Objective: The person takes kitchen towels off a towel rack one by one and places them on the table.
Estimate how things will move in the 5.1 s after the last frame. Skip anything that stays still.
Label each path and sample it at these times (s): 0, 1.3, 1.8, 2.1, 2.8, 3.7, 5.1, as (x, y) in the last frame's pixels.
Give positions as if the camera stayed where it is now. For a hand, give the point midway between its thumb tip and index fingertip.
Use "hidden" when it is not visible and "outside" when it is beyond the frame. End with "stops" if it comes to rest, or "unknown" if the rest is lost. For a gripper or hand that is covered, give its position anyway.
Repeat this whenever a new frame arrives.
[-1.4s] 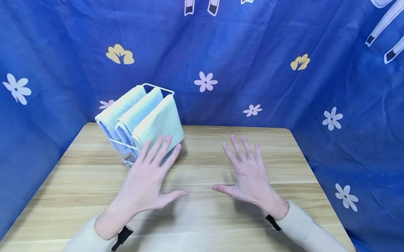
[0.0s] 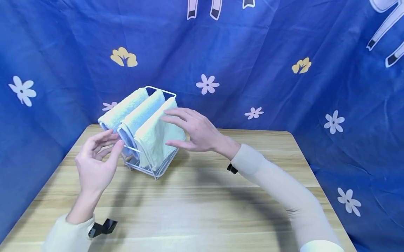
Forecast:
light green towel: (158, 134) (158, 136) (157, 134) (157, 131) (159, 123) (165, 113) (210, 104)
right hand: (153, 131) (142, 120) (142, 120) (144, 116) (148, 106) (164, 90) (207, 78)

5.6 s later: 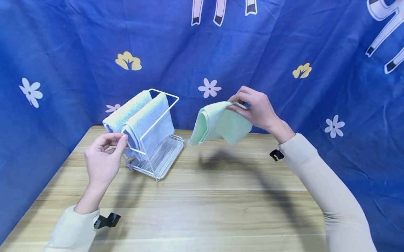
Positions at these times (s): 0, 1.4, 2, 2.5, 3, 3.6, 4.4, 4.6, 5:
light green towel: (221, 122) (221, 156) (220, 169) (217, 163) (212, 159) (208, 155) (206, 157) stops
right hand: (218, 106) (214, 142) (208, 152) (203, 142) (199, 137) (195, 134) (192, 138) stops

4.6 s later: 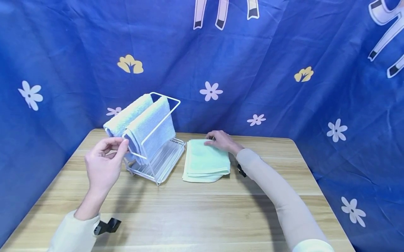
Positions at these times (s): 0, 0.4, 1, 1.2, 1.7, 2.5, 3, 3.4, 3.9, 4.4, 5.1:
right hand: (193, 142) (195, 140) (191, 130) (187, 125) (170, 116) (145, 114) (137, 115) (133, 116) (133, 117) (133, 116) (135, 110)

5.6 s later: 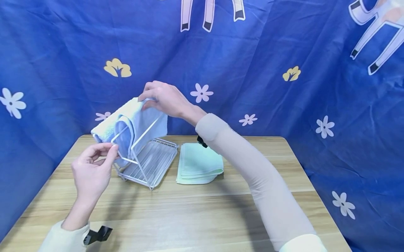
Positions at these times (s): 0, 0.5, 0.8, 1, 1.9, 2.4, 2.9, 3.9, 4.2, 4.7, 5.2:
smooth blue towel: (141, 123) (139, 120) (139, 117) (139, 115) (159, 96) (177, 99) (206, 112) (237, 141) (244, 148) (253, 159) (257, 169)
right hand: (128, 106) (132, 97) (135, 93) (138, 90) (161, 73) (182, 71) (201, 86) (236, 125) (244, 134) (252, 146) (255, 155)

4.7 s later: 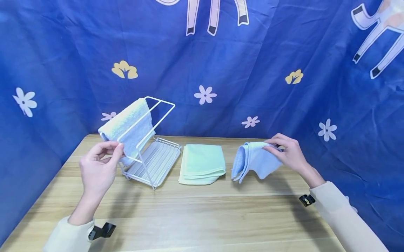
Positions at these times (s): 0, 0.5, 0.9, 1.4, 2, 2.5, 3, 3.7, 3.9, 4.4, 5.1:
smooth blue towel: (256, 160) (260, 172) (260, 179) (255, 177) (251, 173) (250, 170) (250, 169) (250, 168) (250, 167) (249, 167) (252, 165)
right hand: (255, 147) (257, 156) (256, 163) (249, 159) (243, 153) (239, 152) (236, 151) (233, 151) (234, 150) (233, 150) (232, 144)

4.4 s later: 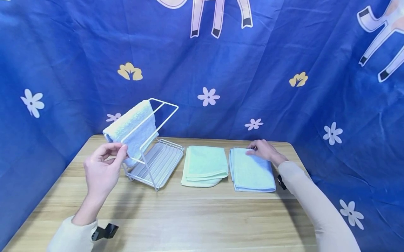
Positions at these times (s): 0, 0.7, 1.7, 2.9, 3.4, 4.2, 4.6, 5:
right hand: (236, 152) (235, 146) (199, 122) (135, 114) (125, 114) (116, 118) (117, 116) (121, 113)

